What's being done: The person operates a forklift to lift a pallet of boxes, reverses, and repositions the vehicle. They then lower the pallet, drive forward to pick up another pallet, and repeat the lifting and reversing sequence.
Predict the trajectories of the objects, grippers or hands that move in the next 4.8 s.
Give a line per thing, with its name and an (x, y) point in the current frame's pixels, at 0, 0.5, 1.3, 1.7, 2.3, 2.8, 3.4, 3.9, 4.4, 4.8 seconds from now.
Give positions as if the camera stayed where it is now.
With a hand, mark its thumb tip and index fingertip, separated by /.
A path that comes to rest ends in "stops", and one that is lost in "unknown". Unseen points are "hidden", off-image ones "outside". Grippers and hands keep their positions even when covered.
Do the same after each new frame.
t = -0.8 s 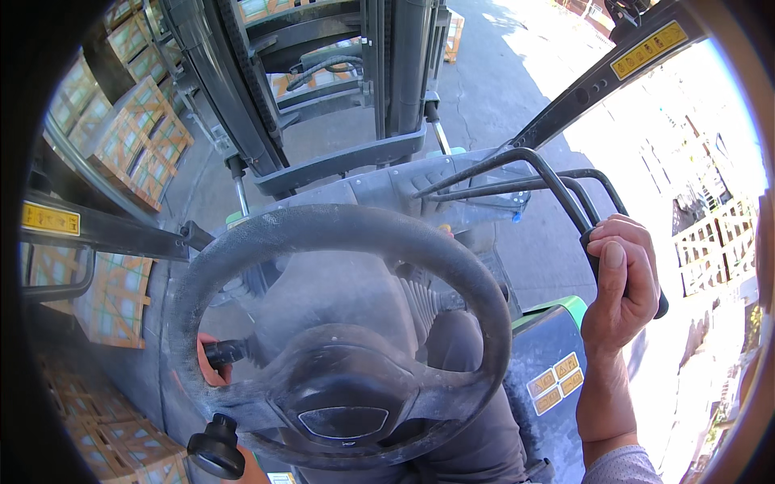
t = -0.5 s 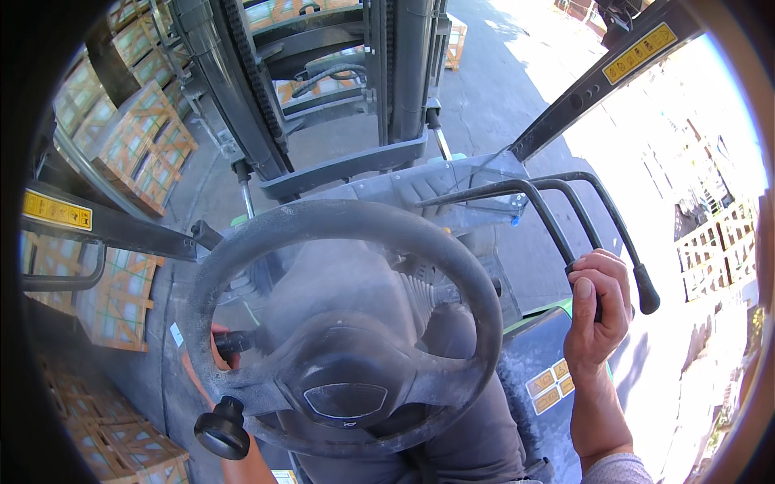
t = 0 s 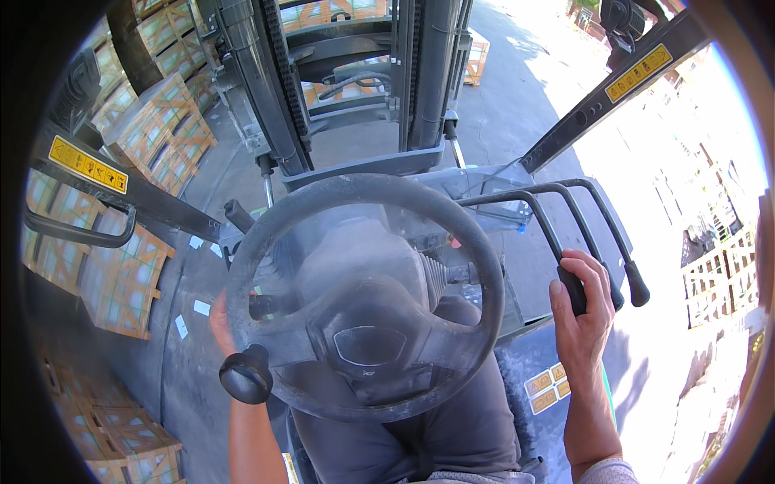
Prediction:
black steering wheel with knob: (367, 305) (367, 305) (367, 305) (367, 305) (367, 305) (367, 305) (366, 305) (369, 303) (391, 303) (431, 308)
black hydraulic lift lever: (564, 267) (560, 279) (549, 293) stops
black hydraulic tilt lever: (602, 266) (602, 266) (579, 258) (565, 287) (560, 288) (549, 286) (591, 252) stops
left hand: (232, 292)/(244, 288) (235, 279)/(254, 284) (235, 289)/(249, 297) (234, 302)/(252, 299) (243, 298)/(258, 303) (251, 291)/(263, 297) (256, 305)/(271, 318) (264, 303)/(279, 305) (269, 313)/(285, 317) (285, 335)/(310, 350)
right hand: (557, 287)/(566, 266) (558, 276)/(567, 257) (569, 261)/(582, 244) (557, 301)/(567, 289) (551, 308)/(563, 294) (552, 309)/(563, 292) (408, 395)/(403, 368) (234, 336)/(226, 325) (433, 223)/(437, 214) (455, 431)/(459, 423)

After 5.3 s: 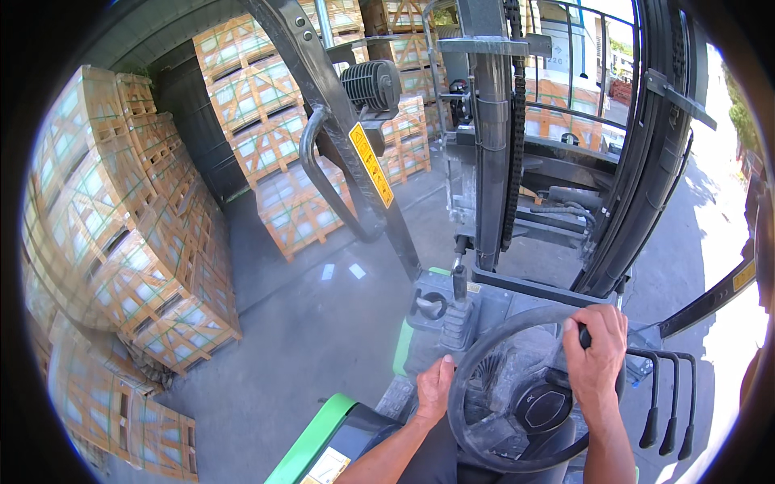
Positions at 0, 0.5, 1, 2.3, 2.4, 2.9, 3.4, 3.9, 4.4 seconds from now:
black steering wheel with knob: (536, 394) (582, 407) (598, 439) (675, 449) (683, 446) (677, 438) (682, 434) (676, 422) (678, 433)
left hand: (447, 358)/(452, 368) (485, 394)/(486, 405) (500, 444)/(501, 449) outside outside (641, 452)/(623, 463) (647, 450)/(627, 463) (643, 443)/(629, 452) (626, 447)/(613, 453)
right hand: (573, 327)/(576, 325) outside outside unknown

